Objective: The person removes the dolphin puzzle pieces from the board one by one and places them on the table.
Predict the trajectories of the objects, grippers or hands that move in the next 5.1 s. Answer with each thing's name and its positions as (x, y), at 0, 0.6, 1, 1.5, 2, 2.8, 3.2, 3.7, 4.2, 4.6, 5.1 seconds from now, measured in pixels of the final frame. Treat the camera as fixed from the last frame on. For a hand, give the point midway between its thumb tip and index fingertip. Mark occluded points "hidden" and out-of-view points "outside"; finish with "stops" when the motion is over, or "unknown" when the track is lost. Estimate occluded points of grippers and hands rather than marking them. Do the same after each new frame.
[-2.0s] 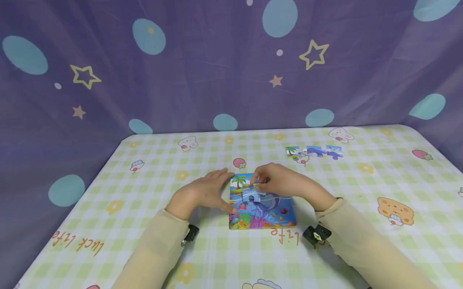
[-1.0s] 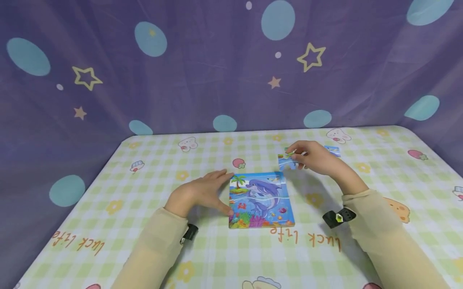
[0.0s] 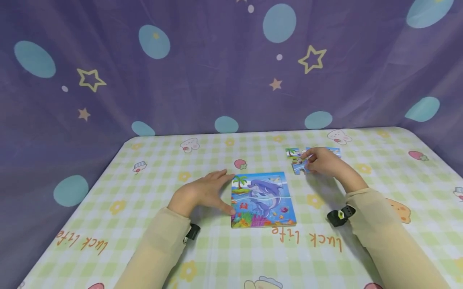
right hand: (298, 164) (296, 166) (291, 161) (273, 168) (261, 178) (253, 189) (254, 191) (255, 194) (255, 193) (255, 189) (254, 184)

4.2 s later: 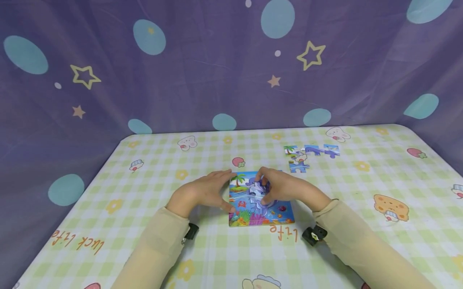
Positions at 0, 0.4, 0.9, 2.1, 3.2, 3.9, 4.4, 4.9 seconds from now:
puzzle piece with dolphin face: (258, 193) (257, 192) (258, 194) (282, 168) (306, 156) (314, 159) (318, 163) (317, 164)
right hand: (253, 192) (253, 188) (252, 183) (276, 158) (301, 146) (310, 149) (314, 154) (312, 158)

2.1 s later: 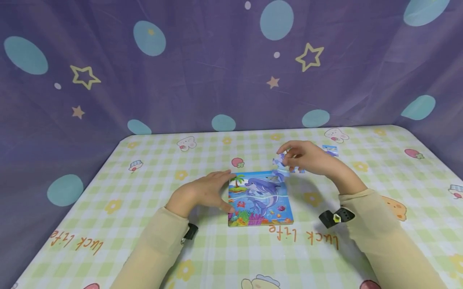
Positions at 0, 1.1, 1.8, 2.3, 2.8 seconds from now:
puzzle piece with dolphin face: (281, 168) (304, 157) (313, 160) (317, 164) (316, 165)
right hand: (275, 159) (300, 147) (309, 149) (312, 154) (311, 159)

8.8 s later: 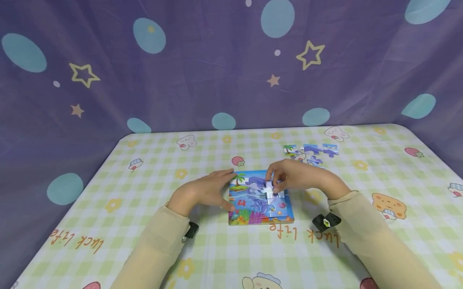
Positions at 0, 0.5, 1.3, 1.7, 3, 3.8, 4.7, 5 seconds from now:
blue puzzle piece with dolphin back: (274, 190) (276, 190) (287, 172) (298, 166) (333, 155) (337, 162) stops
right hand: (265, 188) (268, 185) (281, 170) (292, 164) (326, 151) (331, 158) (331, 155) (320, 154)

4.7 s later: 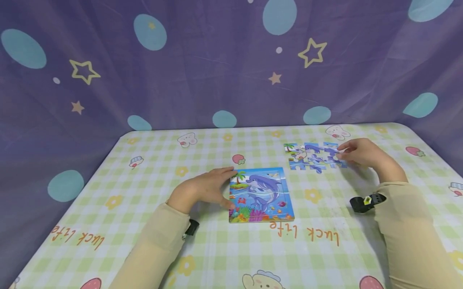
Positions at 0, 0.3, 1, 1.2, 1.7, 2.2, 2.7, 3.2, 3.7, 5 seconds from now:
puzzle piece with crab and green coral: (242, 209) (242, 209) (242, 209) (242, 209) (242, 209) (242, 209) (242, 209) (242, 207) (242, 207) (246, 200)
right hand: (332, 154) (321, 153) (286, 157) (277, 160) (256, 172) (240, 190) (237, 203) (239, 205) (239, 206) (240, 190)

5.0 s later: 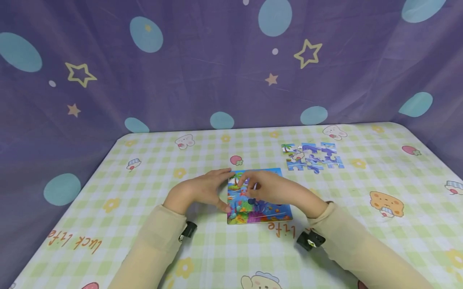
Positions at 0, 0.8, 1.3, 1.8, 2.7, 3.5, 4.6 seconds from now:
puzzle piece with crab and green coral: (244, 201) (272, 182) (287, 177) (294, 176) stops
right hand: (237, 192) (264, 174) (278, 169) (286, 166) (289, 171) (287, 169) (259, 183)

